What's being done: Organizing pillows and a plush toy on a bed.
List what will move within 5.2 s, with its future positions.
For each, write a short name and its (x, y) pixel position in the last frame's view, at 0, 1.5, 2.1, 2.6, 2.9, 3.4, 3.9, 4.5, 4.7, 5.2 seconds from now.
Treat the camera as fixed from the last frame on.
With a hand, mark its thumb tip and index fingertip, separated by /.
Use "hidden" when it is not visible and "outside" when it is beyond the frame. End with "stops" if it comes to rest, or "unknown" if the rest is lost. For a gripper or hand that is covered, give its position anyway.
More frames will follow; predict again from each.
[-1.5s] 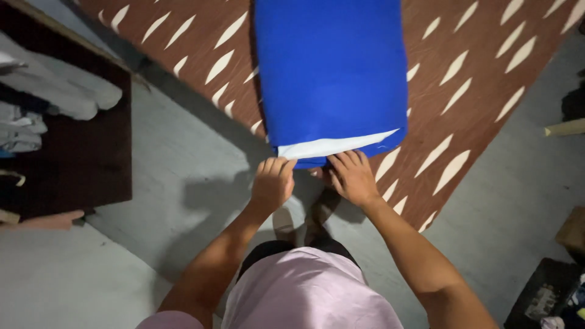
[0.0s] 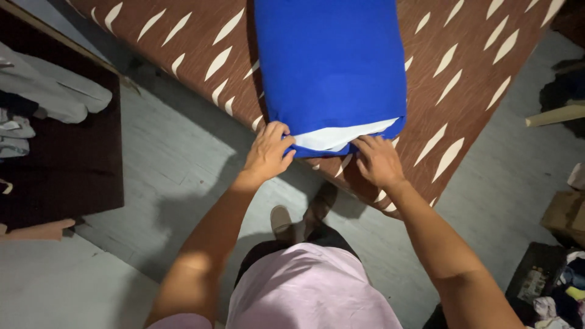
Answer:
blue pillow: (329, 59) (329, 25) outside (150, 20) (151, 38) (145, 39) (258, 60) (531, 160) outside outside
left hand: (293, 151)/(292, 144) (344, 100)/(336, 71) (269, 52)/(226, 25) (112, 59)/(80, 27) (78, 56)/(85, 63) (79, 44)/(88, 46) (191, 77)/(179, 65) (464, 156)/(434, 134) (522, 155)/(491, 129) outside/(550, 69)
right hand: (359, 160)/(353, 141) (385, 76)/(378, 74) (289, 64)/(287, 56) (222, 59)/(222, 52) (231, 52)/(238, 55) (203, 42)/(209, 45) (328, 61)/(341, 28) outside outside outside

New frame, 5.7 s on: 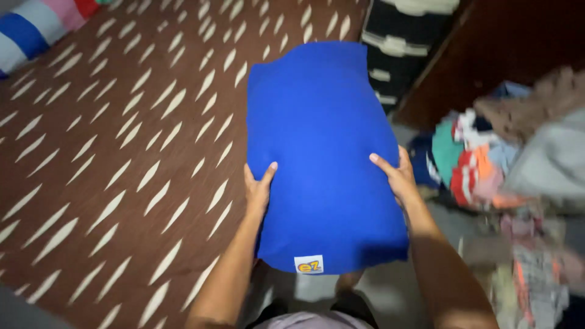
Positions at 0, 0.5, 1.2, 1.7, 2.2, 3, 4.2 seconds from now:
blue pillow: (322, 160) (360, 59) outside outside outside outside outside
left hand: (273, 160)/(256, 153) (305, 97)/(288, 99) (291, 15)/(277, 24) outside/(269, 1) outside outside outside
right hand: (372, 153)/(383, 140) (386, 66)/(390, 54) outside outside outside outside outside

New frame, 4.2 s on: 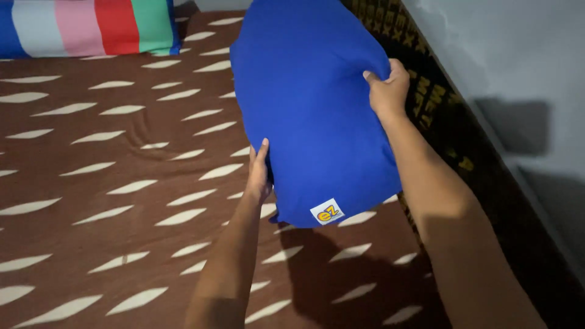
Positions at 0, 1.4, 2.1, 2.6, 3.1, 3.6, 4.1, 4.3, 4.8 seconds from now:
blue pillow: (318, 105) (333, 102) (335, 86) (333, 93) (318, 91) (318, 91) (318, 91) (318, 91) hidden
left hand: (266, 141)/(265, 133) (307, 147)/(291, 148) (311, 129)/(285, 121) (305, 140)/(284, 141) (293, 202)/(293, 196) (252, 305)/(251, 279) outside outside unknown
right hand: (366, 71)/(373, 62) (370, 146)/(384, 136) (372, 125)/(388, 113) (366, 134)/(397, 128) (361, 180)/(372, 168) (330, 260)/(317, 231) outside outside unknown

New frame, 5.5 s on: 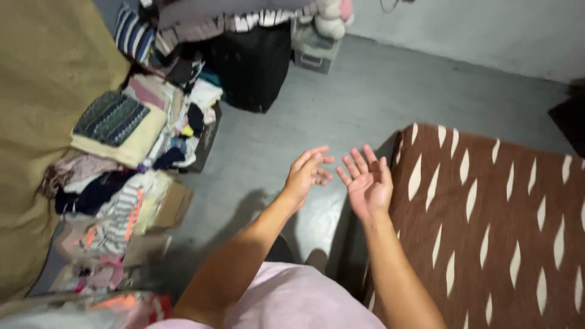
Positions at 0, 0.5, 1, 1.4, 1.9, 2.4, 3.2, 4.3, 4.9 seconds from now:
white plush toy with pink heart: (331, 13) (331, 13) (331, 13) (331, 13) (331, 13) (322, 7) (381, 3) (437, 19) (445, 20)
left hand: (317, 156)/(326, 150) (325, 69)/(331, 69) (340, 18)/(344, 22) (342, 0)/(345, 4) outside/(316, 1) outside outside outside outside
right hand: (385, 159)/(366, 148) (374, 57)/(359, 56) (385, 5)/(371, 8) outside outside outside outside outside/(483, 2) outside

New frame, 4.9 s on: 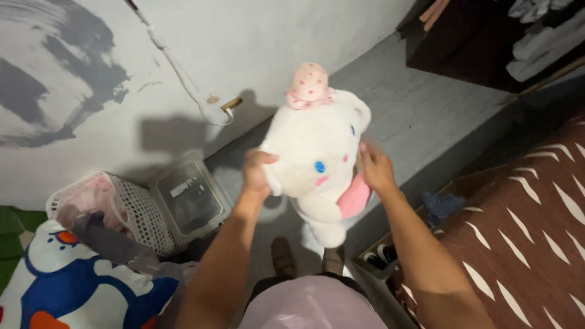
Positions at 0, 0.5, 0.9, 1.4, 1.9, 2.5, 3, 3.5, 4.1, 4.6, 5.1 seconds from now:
white plush toy with pink heart: (320, 157) (324, 153) (327, 148) (343, 161) (320, 174) (334, 152) (324, 148) (315, 135) (343, 127) (353, 112) (334, 115)
left hand: (269, 159)/(277, 153) (259, 138)/(259, 137) (285, 125)/(277, 110) (362, 140)/(335, 119) (346, 137)/(338, 142) (336, 105)/(331, 103) (300, 83)/(304, 82) (305, 77)/(309, 76) (385, 84)/(378, 90) (360, 143)/(355, 122) (329, 89)/(331, 90)
right hand: (363, 144)/(362, 135) (360, 148)/(359, 124) (345, 159)/(346, 154) (359, 169)/(362, 171) (402, 123)/(410, 97) (380, 148)/(393, 125) (417, 137)/(417, 126) (349, 214)/(351, 200) (328, 155)/(392, 125) (363, 132)/(376, 115) (352, 98)/(356, 62)

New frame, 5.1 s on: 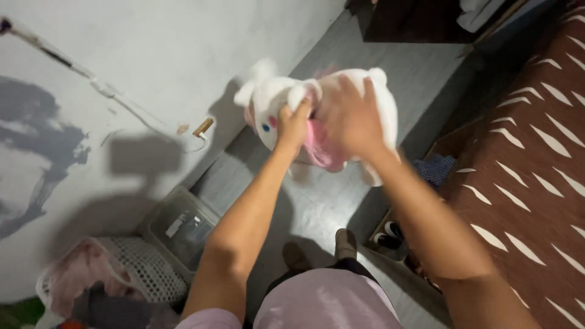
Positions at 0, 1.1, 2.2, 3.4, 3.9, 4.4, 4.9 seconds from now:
white plush toy with pink heart: (315, 117) (408, 16) outside outside outside outside outside
left hand: (307, 96)/(308, 95) (383, 10)/(393, 7) outside (563, 4)/(557, 4) (555, 8)/(550, 5) (562, 5)/(559, 4) outside
right hand: (337, 104)/(331, 68) (468, 78)/(463, 78) outside outside outside outside outside

